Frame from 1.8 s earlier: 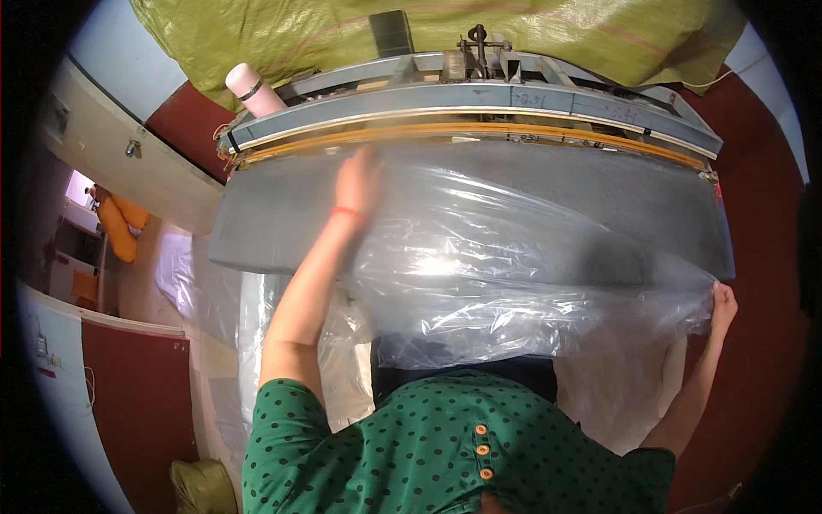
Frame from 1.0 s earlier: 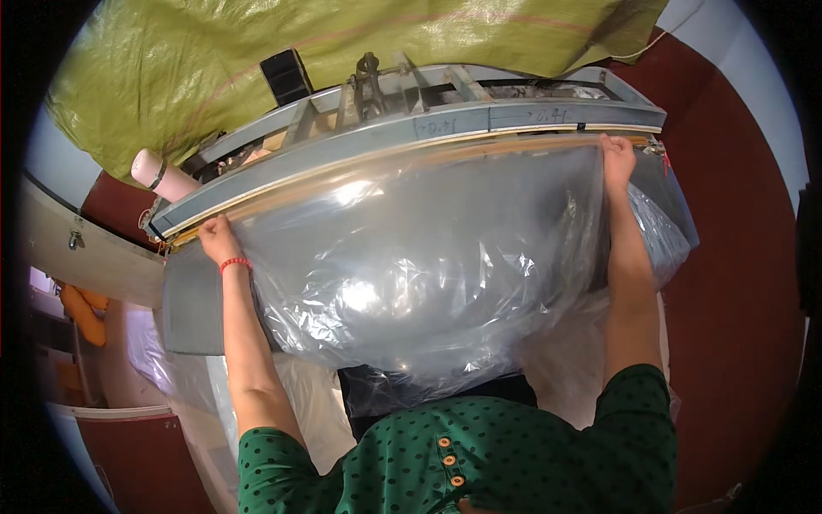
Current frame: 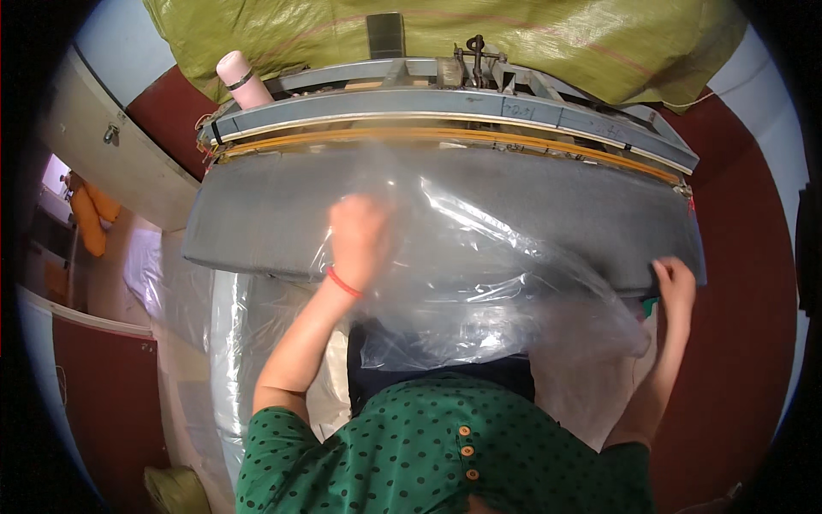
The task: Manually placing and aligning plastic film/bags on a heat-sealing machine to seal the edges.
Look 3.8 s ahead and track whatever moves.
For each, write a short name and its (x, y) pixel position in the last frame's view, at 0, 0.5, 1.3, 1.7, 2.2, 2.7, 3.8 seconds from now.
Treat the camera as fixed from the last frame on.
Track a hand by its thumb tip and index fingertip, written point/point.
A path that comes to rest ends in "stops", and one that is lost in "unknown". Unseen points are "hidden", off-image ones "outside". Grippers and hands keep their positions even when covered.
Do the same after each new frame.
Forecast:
large clear plastic bag: (469, 283) (444, 282) (379, 246) (372, 246) (285, 288) (254, 328) (204, 369)
left hand: (388, 217)/(393, 204) (410, 241)/(396, 202) (198, 207)/(185, 198) (192, 199)/(182, 195) (209, 327)/(204, 320) (208, 325)/(204, 319) (206, 329)/(196, 328)
right hand: (659, 264)/(664, 266) (459, 148)/(450, 155) (681, 216)/(683, 221) (686, 205)/(692, 207) (300, 361)/(358, 328) (104, 297)/(108, 274) (214, 349)/(192, 306)

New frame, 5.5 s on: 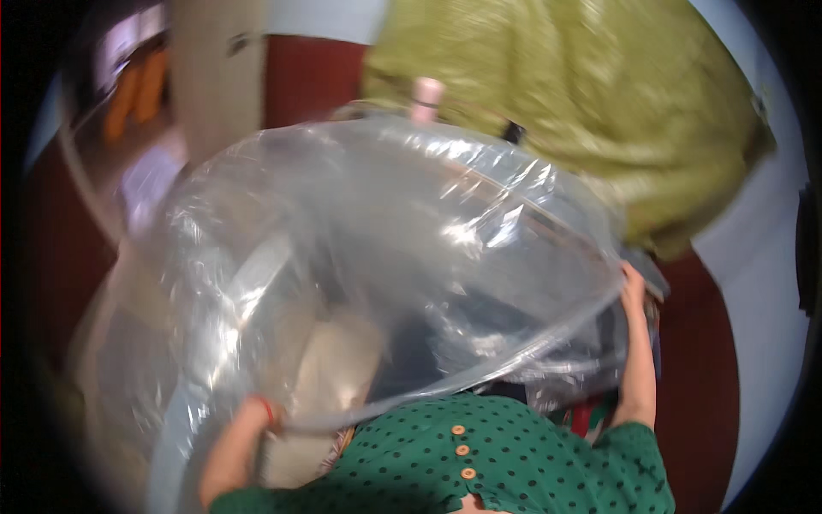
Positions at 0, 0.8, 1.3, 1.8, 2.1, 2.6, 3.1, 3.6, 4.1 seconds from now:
large clear plastic bag: (379, 270) (551, 305) (566, 324) (556, 329) (573, 328) (570, 337) (543, 323) (480, 318) (500, 307)
left hand: (288, 424)/(297, 404) (578, 279)/(588, 253) (587, 303)/(584, 303) (583, 300)/(584, 292) (595, 300)/(594, 295) (583, 316)/(581, 312) (495, 305)/(498, 307) (414, 209)/(411, 208) (428, 190)/(426, 190)
right hand: (620, 272)/(618, 263) (623, 363)/(629, 350) (612, 333)/(638, 322) (620, 324)/(632, 318) (634, 328)/(651, 325) (648, 356)/(658, 355) (647, 352)/(648, 357) (656, 358)/(657, 361) (676, 356)/(675, 357)

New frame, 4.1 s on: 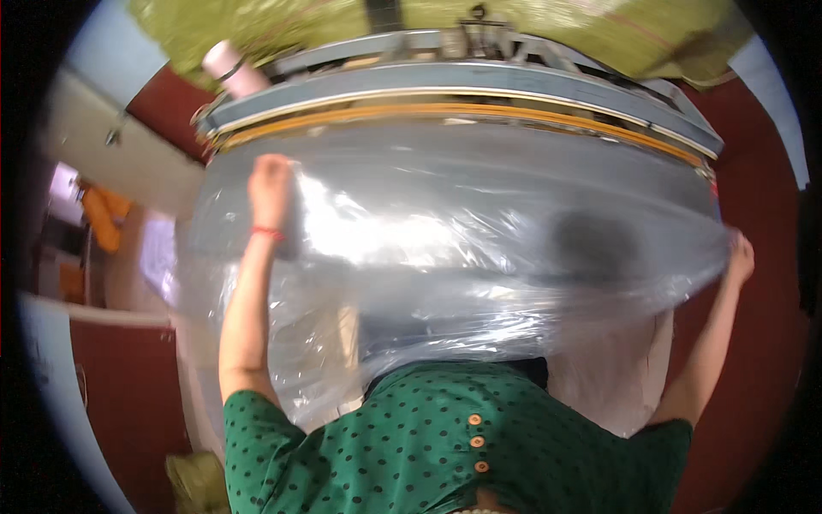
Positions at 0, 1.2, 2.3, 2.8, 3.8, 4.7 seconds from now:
large clear plastic bag: (443, 257) (444, 231) (445, 270) (451, 274) (446, 264) (462, 280)
left hand: (283, 165)/(284, 165) (258, 143)/(258, 143) (323, 206)/(322, 177) (290, 216)/(300, 220) (272, 262)/(267, 254) (343, 160)/(336, 153)
right hand: (739, 235)/(737, 235) (693, 144)/(698, 151) (691, 224)/(694, 229) (701, 229)/(704, 234) (700, 226)/(703, 231) (725, 289)/(722, 292)

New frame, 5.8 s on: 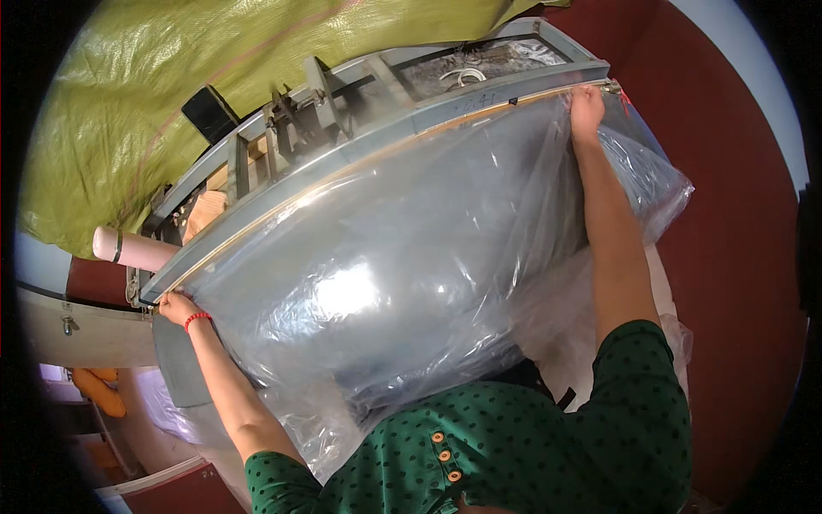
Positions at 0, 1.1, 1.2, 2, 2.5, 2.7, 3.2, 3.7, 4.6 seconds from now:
large clear plastic bag: (405, 276) (389, 349) (376, 341) (357, 399) (372, 383) (416, 342) (402, 377) (334, 410) (363, 308)
left hand: (170, 291)/(174, 288) (235, 415)/(240, 412) (213, 422)/(215, 416) (289, 260)/(277, 264) (313, 383)/(319, 378) (340, 447)/(347, 437) (281, 447)/(276, 431) (159, 462)/(156, 464) (173, 321)/(164, 315)
right hand: (574, 86)/(575, 87) (566, 110)/(555, 85) (512, 126)/(497, 98) (359, 275)/(328, 207) (374, 194)/(372, 191) (620, 146)/(616, 139) (699, 177)/(695, 180) (652, 136)/(650, 140) (633, 134)/(631, 129)

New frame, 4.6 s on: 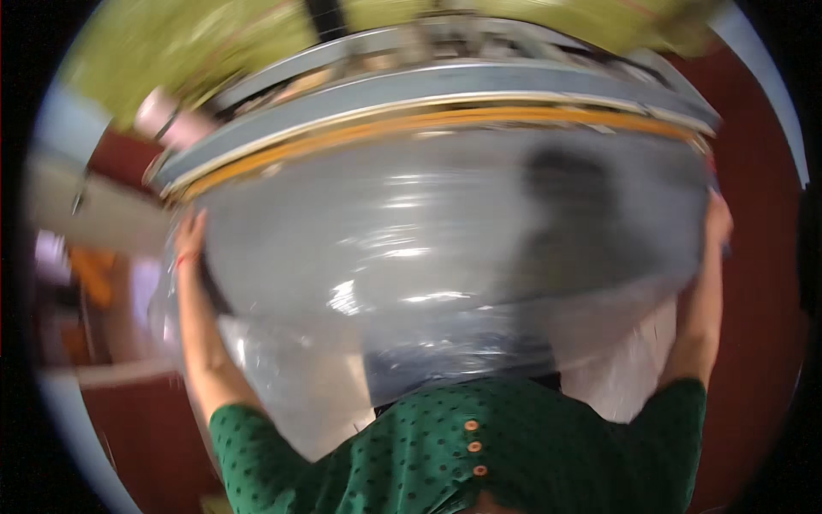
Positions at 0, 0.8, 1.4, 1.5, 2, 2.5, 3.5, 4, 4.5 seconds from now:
large clear plastic bag: (430, 263) (559, 263) (576, 279) (575, 287) (425, 339) (405, 274) (429, 275) (486, 237) (489, 226)
left hand: (191, 225)/(182, 217) (647, 317)/(644, 277) (627, 405)/(632, 407) (565, 440)/(579, 445) (155, 420)/(141, 396) (195, 251)/(186, 222) (271, 196)/(262, 190) (204, 195)/(210, 199) (203, 181)/(213, 188)
right hand: (708, 185)/(706, 180) (706, 180)/(701, 187) (703, 175)/(698, 180) (705, 176)/(701, 181) (711, 179)/(710, 180) (716, 184)/(713, 191) (734, 211)/(726, 211) (681, 135)/(679, 138) (680, 129)/(682, 132)

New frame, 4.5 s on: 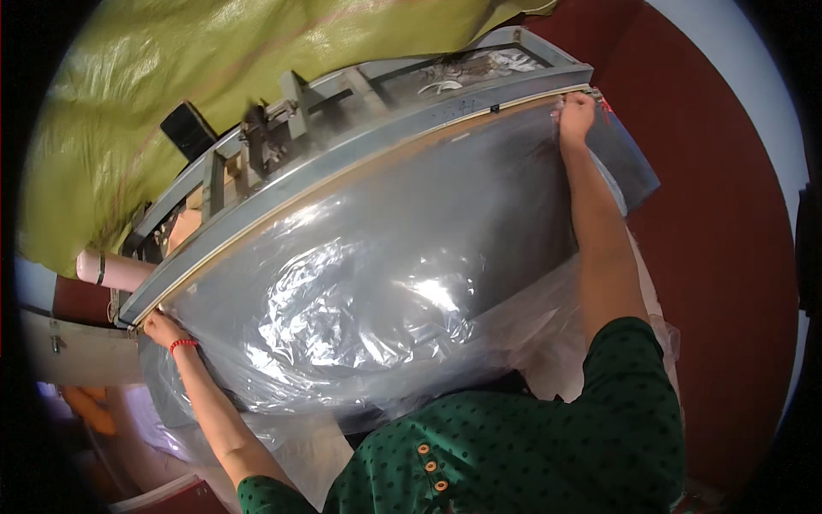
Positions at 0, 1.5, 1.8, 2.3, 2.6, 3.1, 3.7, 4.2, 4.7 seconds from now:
large clear plastic bag: (385, 276) (400, 384) (408, 375) (277, 397) (338, 352) (424, 295) (450, 291) (404, 368) (384, 327)
left hand: (153, 300)/(162, 304) (254, 447)/(255, 443) (346, 470)/(340, 457) unknown
right hand: (569, 96)/(573, 98) (688, 189)/(692, 197) (686, 189)/(691, 198) (657, 158)/(659, 166) (644, 156)/(649, 159) (636, 152)/(636, 155) (636, 153)/(639, 156) (642, 154)/(643, 155) (640, 150)/(647, 153)

